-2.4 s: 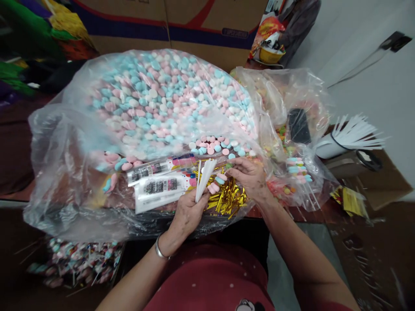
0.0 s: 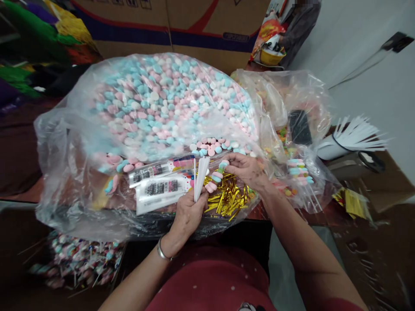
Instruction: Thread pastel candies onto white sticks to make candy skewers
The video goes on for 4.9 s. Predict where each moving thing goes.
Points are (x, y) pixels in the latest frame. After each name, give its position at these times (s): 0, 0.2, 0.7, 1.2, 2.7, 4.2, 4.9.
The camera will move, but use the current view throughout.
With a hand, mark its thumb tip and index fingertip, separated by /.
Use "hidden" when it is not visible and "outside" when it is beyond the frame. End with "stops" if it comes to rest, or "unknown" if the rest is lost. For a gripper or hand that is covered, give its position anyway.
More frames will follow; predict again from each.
bunch of white sticks: (200, 178) (200, 178) (199, 179) (193, 179) (206, 181) (204, 185) (224, 189)
full pastel candy skewer: (214, 181) (214, 181) (215, 182) (211, 183) (243, 179) (245, 184) (297, 190)
blue candy: (224, 164) (224, 164) (223, 169) (217, 174) (241, 165) (241, 173) (278, 172)
left hand: (207, 193)/(209, 197) (207, 192)/(208, 197) (207, 193)/(208, 198) (204, 192)/(205, 199) (230, 200)/(225, 202) (231, 203)/(224, 205) (250, 210)/(241, 209)
right hand: (223, 168)/(223, 162) (224, 169)/(221, 161) (225, 167)/(220, 164) (219, 174)/(214, 172) (242, 176)/(237, 158) (240, 179)/(234, 160) (286, 173)/(264, 161)

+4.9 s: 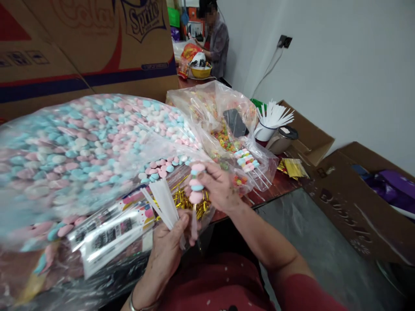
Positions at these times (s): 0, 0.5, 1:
bunch of white sticks: (165, 206) (122, 209) (134, 200)
full pastel candy skewer: (196, 185) (255, 155) (242, 156)
left hand: (190, 214)/(192, 216) (148, 206)/(151, 213) (159, 198)/(161, 199)
right hand: (198, 172)/(189, 166) (248, 144)/(250, 146) (152, 242)/(140, 218)

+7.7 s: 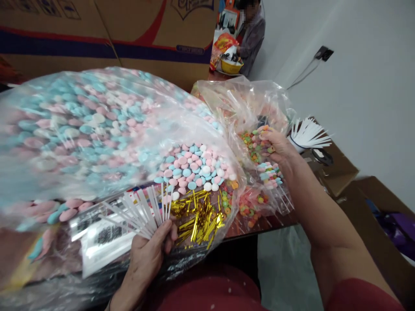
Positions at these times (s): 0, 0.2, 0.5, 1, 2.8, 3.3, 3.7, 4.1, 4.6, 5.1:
bunch of white sticks: (149, 213) (147, 215) (146, 214) (148, 214) (148, 215) (149, 213) (147, 214) (146, 211) (142, 216) (118, 216)
handful of gummy rings: (265, 138) (264, 145) (222, 176) (217, 179) (220, 188) stops
handful of gummy rings: hidden hidden hidden hidden hidden hidden hidden (237, 164) (222, 181) hidden
left hand: (172, 220)/(173, 220) (172, 220)/(172, 219) (170, 220)/(172, 220) (170, 219)/(173, 222) (169, 220)/(172, 222) (171, 219)/(173, 221) (170, 219)/(172, 220) (170, 219)/(173, 224) (168, 221)/(170, 218) (153, 217)/(157, 214)
right hand: (258, 140)/(260, 134) (255, 150)/(254, 142) (221, 191)/(218, 185) (213, 185)/(208, 178) unknown

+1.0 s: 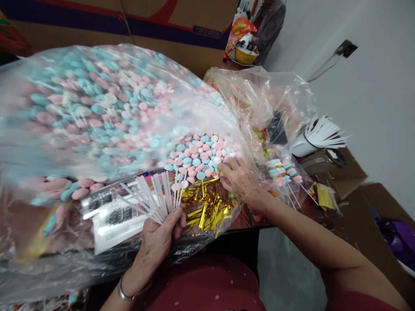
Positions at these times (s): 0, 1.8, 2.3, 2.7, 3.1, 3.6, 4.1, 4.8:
bunch of white sticks: (160, 199) (159, 200) (161, 198) (159, 199) (158, 196) (155, 201) (136, 197) (161, 206)
handful of gummy rings: (227, 171) (231, 180) stops
handful of gummy rings: hidden hidden hidden hidden (252, 157) (233, 174) hidden hidden
left hand: (181, 206)/(183, 209) (180, 207)/(182, 209) (181, 206)/(183, 208) (181, 206)/(182, 207) (181, 206)/(183, 211) (180, 207)/(182, 204) (170, 202)/(171, 199) (188, 213)/(187, 222)

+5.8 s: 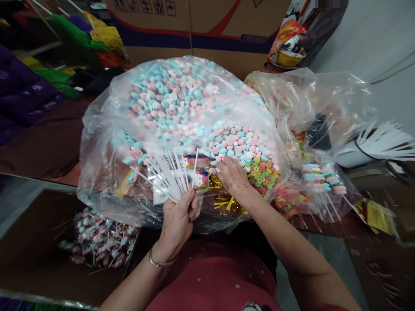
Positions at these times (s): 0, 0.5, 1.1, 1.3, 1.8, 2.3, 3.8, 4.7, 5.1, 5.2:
bunch of white sticks: (172, 177) (170, 176) (174, 177) (177, 178) (196, 180) (205, 181) (205, 185) (207, 180) stops
single white skewer stick: (195, 167) (192, 167) (199, 168) (203, 169) (216, 179) (220, 180) (220, 183) (223, 185) (222, 182) (221, 181)
pink candy: hidden hidden hidden (228, 166) (231, 167) (233, 164) (232, 171) (230, 175) (220, 183) (220, 183)
left hand: (198, 187)/(199, 191) (193, 186)/(194, 189) (200, 188)/(196, 197) (200, 188)/(198, 196) (207, 193)/(202, 213) (209, 195)/(205, 210) (210, 197)/(204, 209) unknown
right hand: (219, 170)/(217, 170) (230, 163)/(224, 159) (229, 168)/(226, 170) (232, 168)/(227, 166) (232, 169)/(230, 166) (231, 166)/(231, 160) (233, 171)/(227, 163) (231, 177)/(226, 168) (260, 169)/(252, 160) (268, 165)/(260, 162)

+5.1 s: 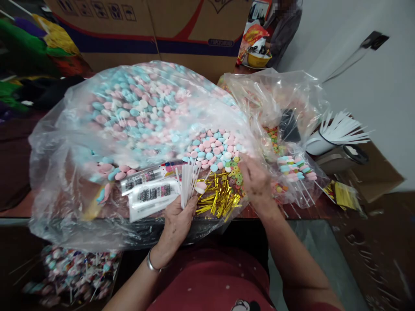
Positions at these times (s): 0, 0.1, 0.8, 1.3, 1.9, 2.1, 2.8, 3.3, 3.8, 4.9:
bunch of white sticks: (187, 183) (185, 183) (186, 184) (203, 184) (204, 186) (205, 185) (200, 187) (170, 186) (161, 186) (164, 186)
single white skewer stick: (202, 185) (201, 184) (202, 184) (215, 186) (215, 184) (215, 185) (209, 190) (187, 184) (180, 182) (183, 183)
pink candy: (200, 187) (200, 186) (201, 186) (212, 190) (212, 189) (212, 189) (208, 190) (187, 188) (179, 186) (182, 186)
orange gummy ring: hidden hidden hidden (235, 168) (226, 170) (225, 172) (212, 184) (189, 181) (181, 178) (185, 179)
left hand: (198, 196)/(196, 205) (198, 195)/(195, 204) (197, 196)/(193, 210) (206, 200)/(204, 212) (207, 198)/(207, 209) (206, 199)/(208, 208) (204, 199)/(200, 212) (184, 197)/(181, 211) (178, 195)/(173, 210) (179, 197)/(176, 212)
right hand: (237, 167)/(229, 159) (245, 161)/(238, 160) (237, 167)/(237, 174) (236, 167)/(235, 167) (227, 170)/(225, 165) (226, 172)/(224, 166) (217, 185)/(211, 182) (216, 166)/(214, 167) (213, 160)/(206, 160) (208, 169)/(204, 170)

